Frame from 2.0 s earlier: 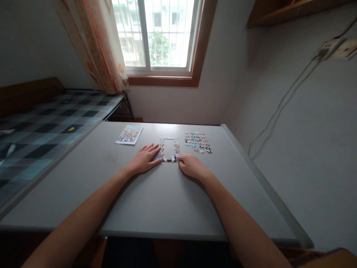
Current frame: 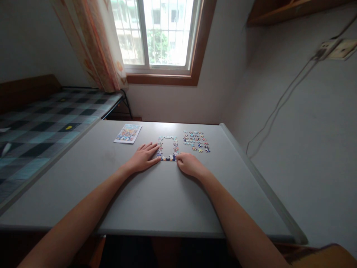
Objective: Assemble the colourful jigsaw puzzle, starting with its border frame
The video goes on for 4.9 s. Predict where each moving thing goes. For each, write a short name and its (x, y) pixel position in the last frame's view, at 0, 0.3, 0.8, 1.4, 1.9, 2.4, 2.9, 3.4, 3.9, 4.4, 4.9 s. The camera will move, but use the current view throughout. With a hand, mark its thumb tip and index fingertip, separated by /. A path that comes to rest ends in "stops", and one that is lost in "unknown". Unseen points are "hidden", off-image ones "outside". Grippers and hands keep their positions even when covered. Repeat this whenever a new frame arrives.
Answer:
teal jigsaw piece: (190, 136) (190, 136) (190, 136) (191, 136) (190, 135) (189, 129) (167, 151) (167, 155) stops
right hand: (178, 160)/(177, 166) (178, 160)/(178, 166) (190, 134)/(189, 133) (192, 136)/(193, 135) (191, 136)/(193, 135) (187, 132)/(188, 130) (167, 152)/(166, 152) (167, 156)/(166, 155) (168, 157)/(166, 155) (168, 155)/(166, 153) (170, 155)/(168, 155)

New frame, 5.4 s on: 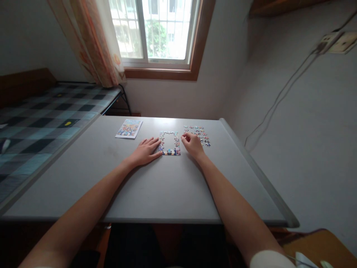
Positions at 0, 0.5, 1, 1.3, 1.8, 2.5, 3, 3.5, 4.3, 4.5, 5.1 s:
right hand: (182, 137)/(180, 139) (179, 144)/(175, 143) stops

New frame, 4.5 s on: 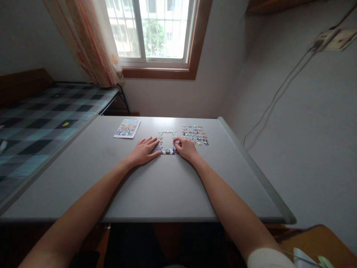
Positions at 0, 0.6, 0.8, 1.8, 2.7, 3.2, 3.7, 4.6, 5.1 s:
right hand: (177, 144)/(174, 143) (177, 144)/(173, 143) (177, 144)/(174, 143) (176, 144)/(173, 143) (178, 143)/(174, 140) (206, 140)/(210, 141) (205, 143)/(210, 144) (184, 133)/(188, 134) (185, 135)/(187, 134)

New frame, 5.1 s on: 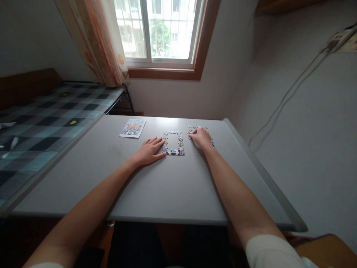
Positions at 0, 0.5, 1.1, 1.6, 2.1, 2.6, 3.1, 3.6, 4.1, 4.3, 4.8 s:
dark blue jigsaw piece: (190, 135) (189, 135) (188, 135) (169, 144) (168, 149) stops
right hand: (190, 136)/(192, 135) (190, 135)/(192, 135) (190, 136)/(191, 136) (170, 145)/(169, 145) (170, 149)/(167, 150) (170, 150)/(168, 151) (170, 149)/(168, 150) (169, 149)/(167, 151) (173, 148)/(172, 148) (175, 144)/(174, 145) (176, 144)/(174, 144)

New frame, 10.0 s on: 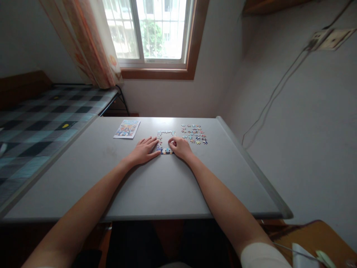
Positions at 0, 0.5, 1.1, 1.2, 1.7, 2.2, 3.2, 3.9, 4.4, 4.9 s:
right hand: (171, 144)/(168, 144) (170, 144)/(168, 144) (171, 144)/(168, 144) (171, 144)/(168, 144) (159, 150)/(157, 151) (165, 146)/(161, 145) stops

